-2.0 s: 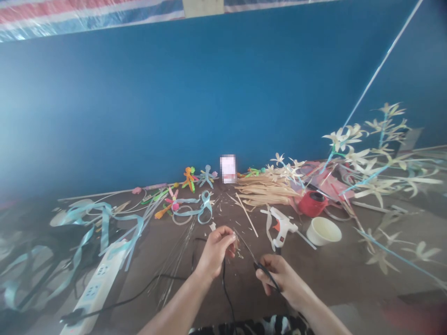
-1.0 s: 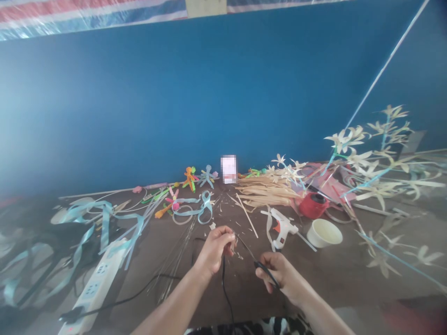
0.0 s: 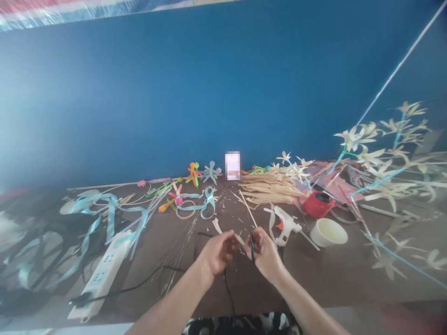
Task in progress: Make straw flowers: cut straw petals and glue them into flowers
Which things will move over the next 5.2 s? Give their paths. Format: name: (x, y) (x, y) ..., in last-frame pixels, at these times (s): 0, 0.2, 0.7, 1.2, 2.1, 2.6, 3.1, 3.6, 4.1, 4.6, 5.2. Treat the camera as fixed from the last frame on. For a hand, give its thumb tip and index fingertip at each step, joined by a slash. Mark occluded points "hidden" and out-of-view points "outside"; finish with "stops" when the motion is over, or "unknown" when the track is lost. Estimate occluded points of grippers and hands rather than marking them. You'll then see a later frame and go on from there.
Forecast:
black-handled scissors: (252, 242) (252, 230) (251, 224) (247, 233) (250, 228) (255, 229) (254, 256) stops
pointed straw petal: (240, 239) (245, 234) (245, 221) stops
wide pale straw piece: (217, 225) (217, 226) (221, 227) (234, 229) (241, 224) (234, 216) stops
left hand: (231, 233)/(231, 234) (216, 221)/(220, 216) (217, 224)/(220, 226) (232, 225)/(234, 220) (239, 230)/(240, 233) (234, 225)/(234, 227) (230, 222)/(230, 223) stops
right hand: (244, 246)/(253, 242) (248, 235)/(253, 231) (252, 228)/(254, 223) (243, 236)/(247, 231) (241, 233)/(249, 228) (246, 234)/(250, 232) (249, 261)/(255, 264) (249, 262)/(259, 266) stops

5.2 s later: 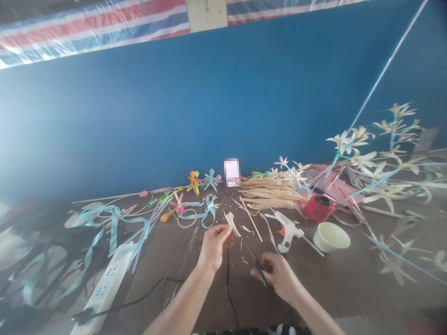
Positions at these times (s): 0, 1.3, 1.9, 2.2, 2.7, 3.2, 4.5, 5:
black-handled scissors: (258, 265) (254, 266) (253, 266) (254, 265) (254, 266) (254, 265) (252, 261) (250, 260)
wide pale straw piece: (231, 222) (230, 225) (231, 228) (233, 227) (233, 227) (234, 227) (235, 228) (229, 231)
right hand: (252, 272)/(265, 275) (250, 271)/(261, 275) (247, 271)/(260, 275) (247, 268)/(259, 273) (246, 268)/(259, 273) (246, 266)/(259, 273) (246, 261)/(256, 270) (244, 264)/(257, 268)

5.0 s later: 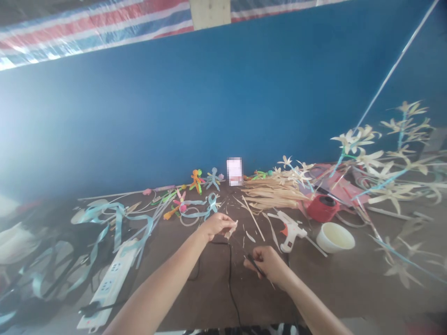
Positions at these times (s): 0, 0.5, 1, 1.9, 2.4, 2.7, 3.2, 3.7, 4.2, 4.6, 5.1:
black-handled scissors: (251, 259) (249, 256) (248, 246) (256, 235) (259, 233) (251, 250) (251, 257) (252, 257) stops
narrow straw petal: hidden (226, 218) (223, 215) (234, 236) (243, 238) (236, 229) (237, 228) (237, 228) (239, 229) stops
left hand: (236, 222)/(235, 226) (227, 216)/(225, 217) (223, 217)/(220, 212) (240, 239)/(242, 238) (244, 241)/(243, 242) (237, 231)/(236, 233) (236, 231)/(235, 230) (237, 230)/(236, 230) (239, 231)/(239, 234) stops
right hand: (246, 262)/(259, 266) (243, 258)/(256, 262) (242, 245)/(245, 254) (247, 241)/(252, 237) (250, 239)/(252, 236) (247, 255)/(252, 259) (247, 263)/(254, 265) (248, 264)/(260, 266) (247, 264)/(254, 267) (248, 263)/(257, 264) (249, 261)/(259, 263)

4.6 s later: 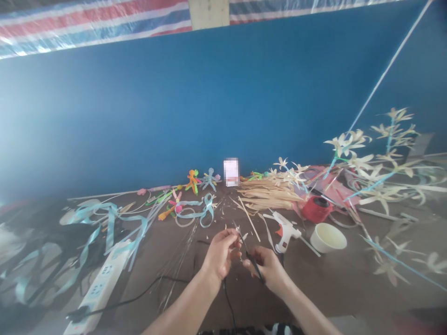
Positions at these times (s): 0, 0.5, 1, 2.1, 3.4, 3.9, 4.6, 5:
black-handled scissors: (249, 256) (250, 256) (255, 256) stops
right hand: (244, 264)/(253, 265) (245, 262)/(255, 264) (248, 264)/(260, 264) (255, 267)/(262, 266) (253, 265)/(262, 267) (254, 265)/(265, 267) (254, 265)/(261, 268) (255, 266)/(261, 267)

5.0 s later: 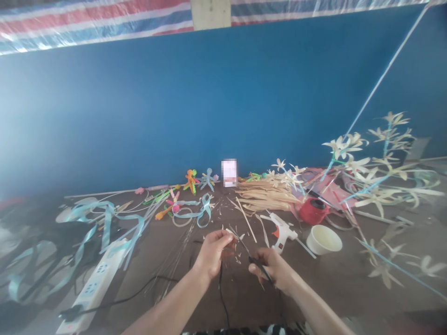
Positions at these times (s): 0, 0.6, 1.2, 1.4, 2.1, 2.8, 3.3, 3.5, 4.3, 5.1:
black-handled scissors: (253, 260) (257, 259) (245, 254) (244, 254) (244, 253) (241, 251) (243, 250) (255, 241) (249, 237) (248, 253)
narrow straw petal: (231, 234) (232, 235) (230, 232) (230, 233) (231, 233) (228, 231) (231, 231) (231, 233) (238, 246) (232, 238)
left hand: (232, 236)/(233, 239) (232, 236)/(232, 239) (231, 235)/(232, 234) (232, 236)/(232, 234) (233, 235)/(233, 234) (230, 234)/(230, 232) (232, 235)/(233, 234) (233, 237)/(233, 236) (237, 248)/(238, 246) (233, 240)/(234, 239)
right hand: (249, 266)/(256, 268) (252, 265)/(262, 265) (242, 258)/(245, 264) (241, 259)/(244, 264) (241, 259)/(246, 265) (238, 259)/(239, 259) (240, 258)/(242, 259) (245, 248)/(248, 245) (242, 250)/(246, 243) (244, 260)/(246, 262)

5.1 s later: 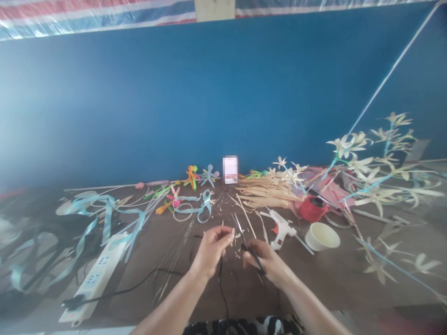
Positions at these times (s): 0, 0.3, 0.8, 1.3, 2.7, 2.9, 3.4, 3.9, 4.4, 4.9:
black-handled scissors: (248, 248) (249, 252) (249, 252) (255, 254) (254, 249) (247, 253) (244, 255) (244, 253) (254, 249) (253, 247)
narrow straw petal: (233, 233) (234, 234) (235, 234) (237, 239) (231, 235) (233, 233) (233, 230) (233, 230) (236, 247) (245, 241)
left hand: (234, 235)/(235, 234) (235, 236)/(236, 236) (235, 237)/(236, 237) (236, 243)/(238, 242) (231, 238)/(229, 237) (232, 235)/(230, 235) (233, 233)/(231, 236) (233, 232)/(232, 234) (235, 247)/(235, 250) (224, 239)/(222, 240)
right hand: (245, 254)/(246, 256) (247, 259)/(249, 263) (247, 258)/(252, 264) (256, 261)/(257, 267) (255, 257)/(254, 262) (245, 259)/(247, 265) (240, 260)/(246, 265) (239, 258)/(247, 264) (243, 256)/(249, 248) (248, 251)/(254, 249)

